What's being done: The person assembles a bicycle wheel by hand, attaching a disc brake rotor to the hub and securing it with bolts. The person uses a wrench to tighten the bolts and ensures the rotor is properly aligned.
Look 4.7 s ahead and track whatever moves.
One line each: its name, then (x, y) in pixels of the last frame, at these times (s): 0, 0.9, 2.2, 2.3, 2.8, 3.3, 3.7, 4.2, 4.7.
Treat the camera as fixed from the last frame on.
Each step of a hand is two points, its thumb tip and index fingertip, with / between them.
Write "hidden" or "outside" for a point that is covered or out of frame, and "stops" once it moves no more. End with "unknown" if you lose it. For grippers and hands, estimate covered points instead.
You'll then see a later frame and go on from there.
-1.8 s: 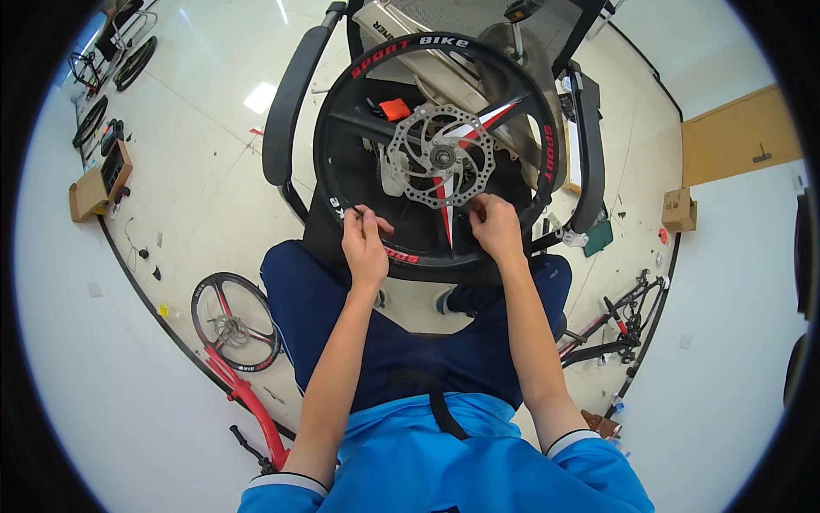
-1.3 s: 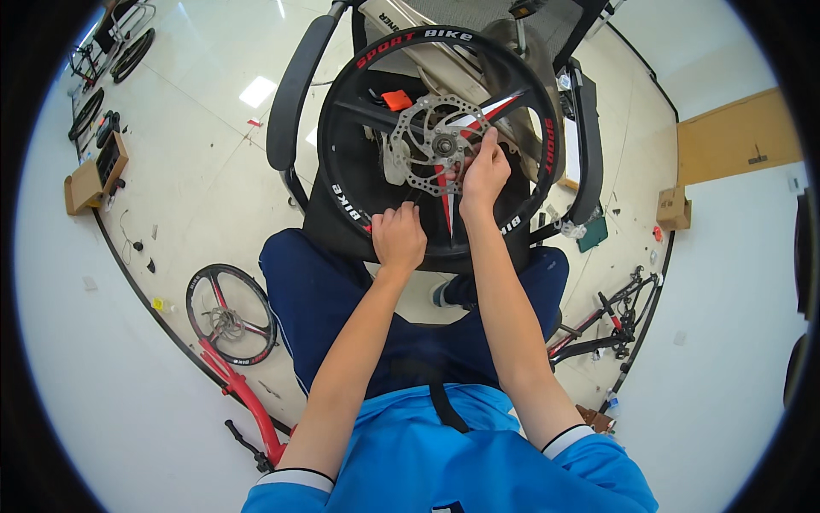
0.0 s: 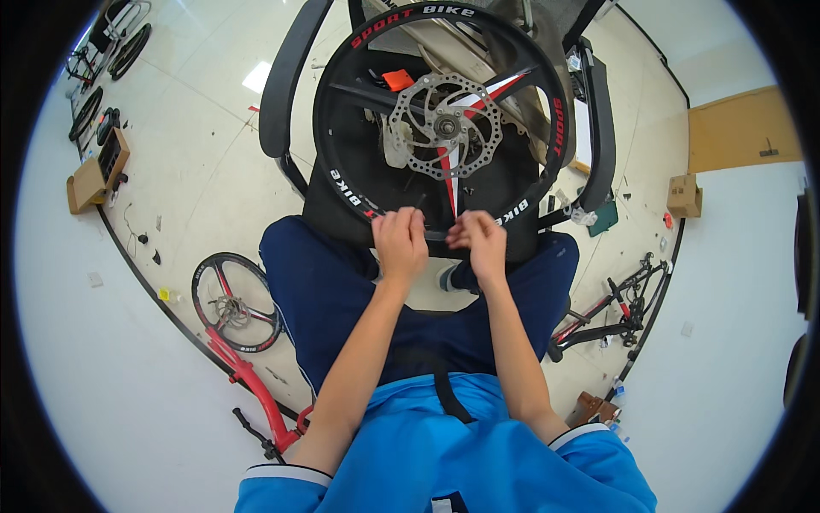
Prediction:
black hex key: (422, 203) (422, 231) (417, 226) stops
small rotor bolt: (463, 219) (482, 189) (438, 139) stops
left hand: (420, 214)/(420, 219) (419, 240)/(423, 244) (414, 234)/(419, 239) stops
right hand: (469, 210)/(459, 218) (482, 192)/(485, 182) (440, 150)/(443, 142) (440, 148)/(443, 141) (439, 144)/(444, 137) (437, 142)/(443, 140) (440, 142)/(440, 135) (436, 141)/(448, 144) (432, 143)/(443, 135)

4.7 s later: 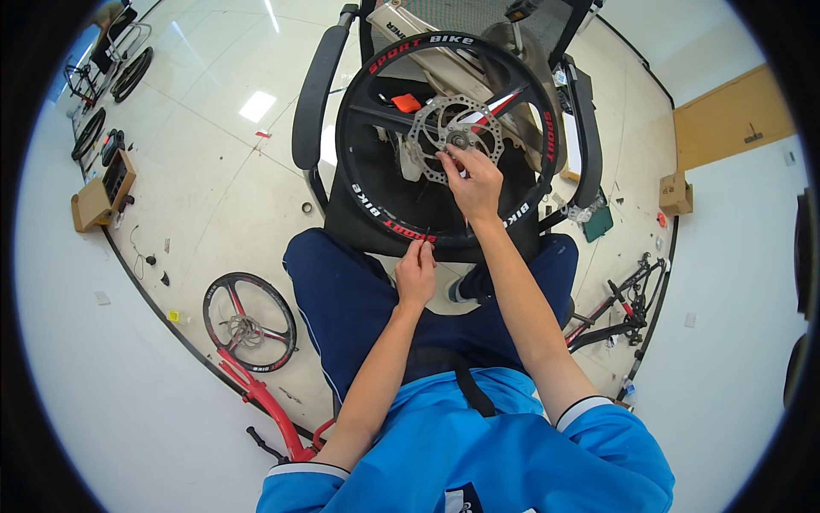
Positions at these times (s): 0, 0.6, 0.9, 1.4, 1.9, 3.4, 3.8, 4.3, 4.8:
black hex key: (427, 235) (440, 230) (461, 208) (445, 175) (445, 173) (444, 170) (448, 170) (469, 159) (450, 163)
left hand: (427, 243)/(431, 248) (437, 237)/(443, 237) (448, 215)/(452, 203) (445, 172)/(446, 157) (446, 174)/(450, 157) (448, 168)/(449, 154) (449, 169)/(450, 153) (447, 166)/(456, 147) (445, 165)/(450, 156)
right hand: (441, 158)/(449, 149) (448, 214)/(448, 204) (471, 213)/(471, 206) (444, 193)/(448, 182) (444, 189)/(448, 178) (446, 167)/(453, 154) (447, 176)/(458, 168) (483, 148)/(479, 149) (454, 168)/(454, 152)

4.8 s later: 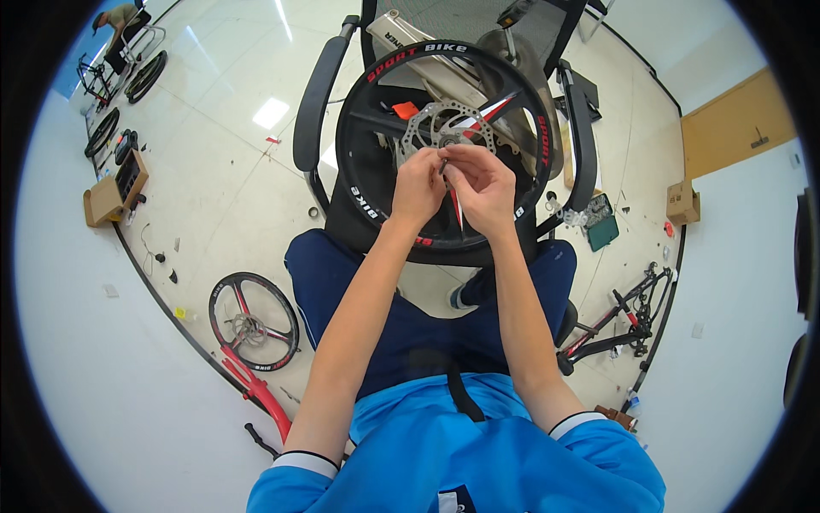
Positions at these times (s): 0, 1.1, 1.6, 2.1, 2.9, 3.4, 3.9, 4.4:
black hex key: (445, 167) (448, 161) (450, 160) (452, 161) (440, 170) (424, 169) (451, 169) (424, 204)
left hand: (442, 170)/(446, 160) (440, 166)/(445, 152) (442, 167)/(445, 153) (456, 167)/(449, 151) (437, 174)/(436, 158) (418, 178)/(410, 164) (428, 171)/(451, 153) (415, 215)/(418, 204)
right hand: (446, 171)/(446, 155) (446, 168)/(449, 161) (443, 167)/(443, 153) (441, 161)/(458, 165) (438, 171)/(442, 158) (423, 172)/(433, 174) (441, 167)/(439, 154) (432, 207)/(430, 198)

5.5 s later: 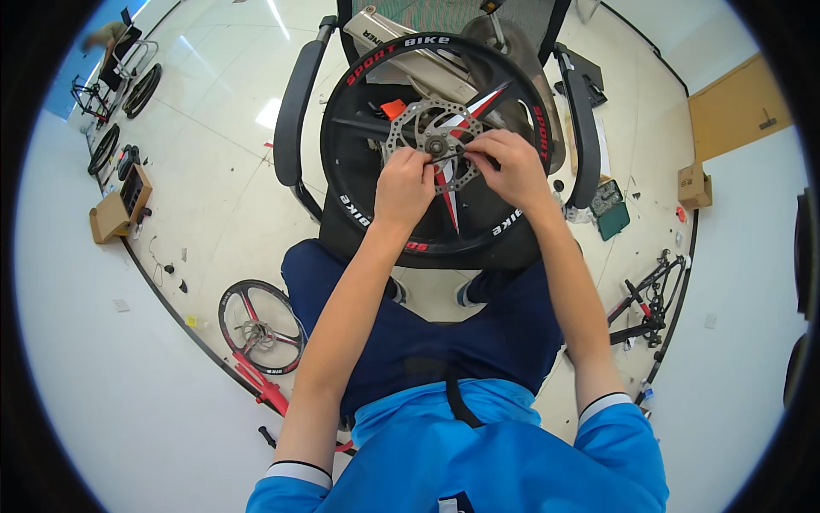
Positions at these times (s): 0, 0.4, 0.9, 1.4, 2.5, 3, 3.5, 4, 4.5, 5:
black hex key: (447, 156) (450, 157) (447, 174) (446, 170) (527, 237) (471, 232) (484, 223) (491, 223) (499, 225) (463, 180)
small rotor bolt: hidden hidden hidden hidden hidden (453, 240) (445, 232) (452, 233) (459, 229) (443, 182)
left hand: (429, 165)/(428, 158) (428, 163)/(427, 160) (425, 165)/(429, 160) (428, 188)/(421, 172) (485, 216)/(485, 208) (443, 237)/(445, 230) (430, 231)/(433, 223) (439, 234)/(438, 223) (448, 229)/(448, 221) (439, 192)/(442, 174)
right hand: (471, 157)/(471, 148) (472, 159)/(483, 154) (462, 188)/(474, 197) (460, 178)/(470, 189) (527, 231)/(530, 244) (476, 225)/(471, 228) (462, 228)/(460, 224) (474, 226)/(469, 224) (480, 226)/(476, 225) (454, 188)/(450, 178)

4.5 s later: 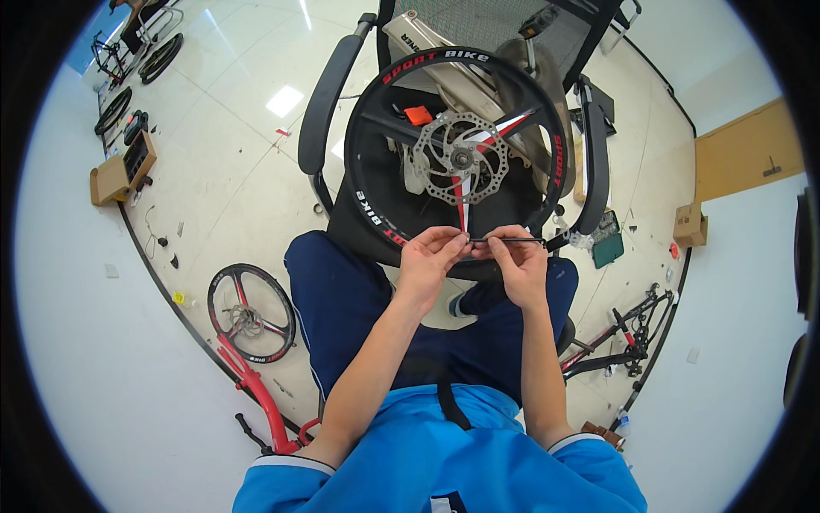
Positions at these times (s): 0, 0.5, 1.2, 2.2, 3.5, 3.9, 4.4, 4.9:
black hex key: (509, 240) (482, 194) (462, 155) (458, 152) (461, 154) (459, 160) (454, 153) (456, 154)
small rotor bolt: (469, 240) (462, 192) (449, 155) (450, 152) (452, 153) hidden hidden hidden
left hand: (459, 239)/(459, 231) (456, 201)/(462, 185) (446, 160)/(446, 147) (447, 163)/(449, 149) (448, 161)/(447, 151) (446, 162)/(448, 153) (450, 159)/(448, 149) (447, 160)/(442, 152)
right hand: (491, 239)/(487, 237) (472, 200)/(470, 189) (463, 158)/(452, 149) (457, 161)/(457, 155) (451, 155)/(452, 142) (455, 156)/(448, 141) (456, 151)/(450, 138) (456, 160)/(441, 149)

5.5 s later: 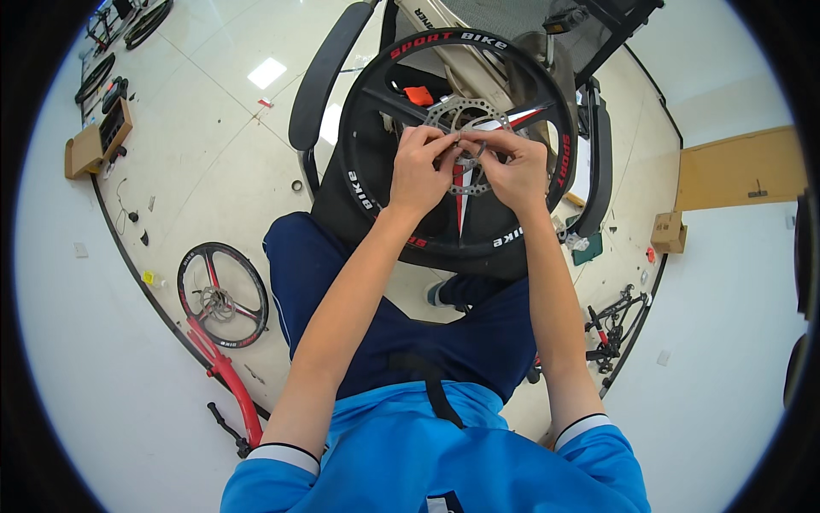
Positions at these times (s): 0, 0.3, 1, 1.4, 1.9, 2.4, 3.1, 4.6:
black hex key: (471, 144) (460, 142) (463, 136) (455, 133) (446, 144) (449, 143) (450, 147) (453, 127)
left hand: (451, 148)/(453, 137) (451, 147)/(450, 138) (449, 150)/(449, 139) (453, 151)/(452, 143) (455, 151)/(450, 149) (456, 150)/(449, 154) (458, 148)/(453, 150) (457, 147)/(450, 147)
right hand: (473, 143)/(465, 132) (461, 140)/(461, 129) (481, 138)/(473, 130) (476, 135)/(468, 133) (444, 137)/(450, 132) (449, 131)/(441, 128) (447, 133)/(438, 131) (465, 103)/(450, 100)

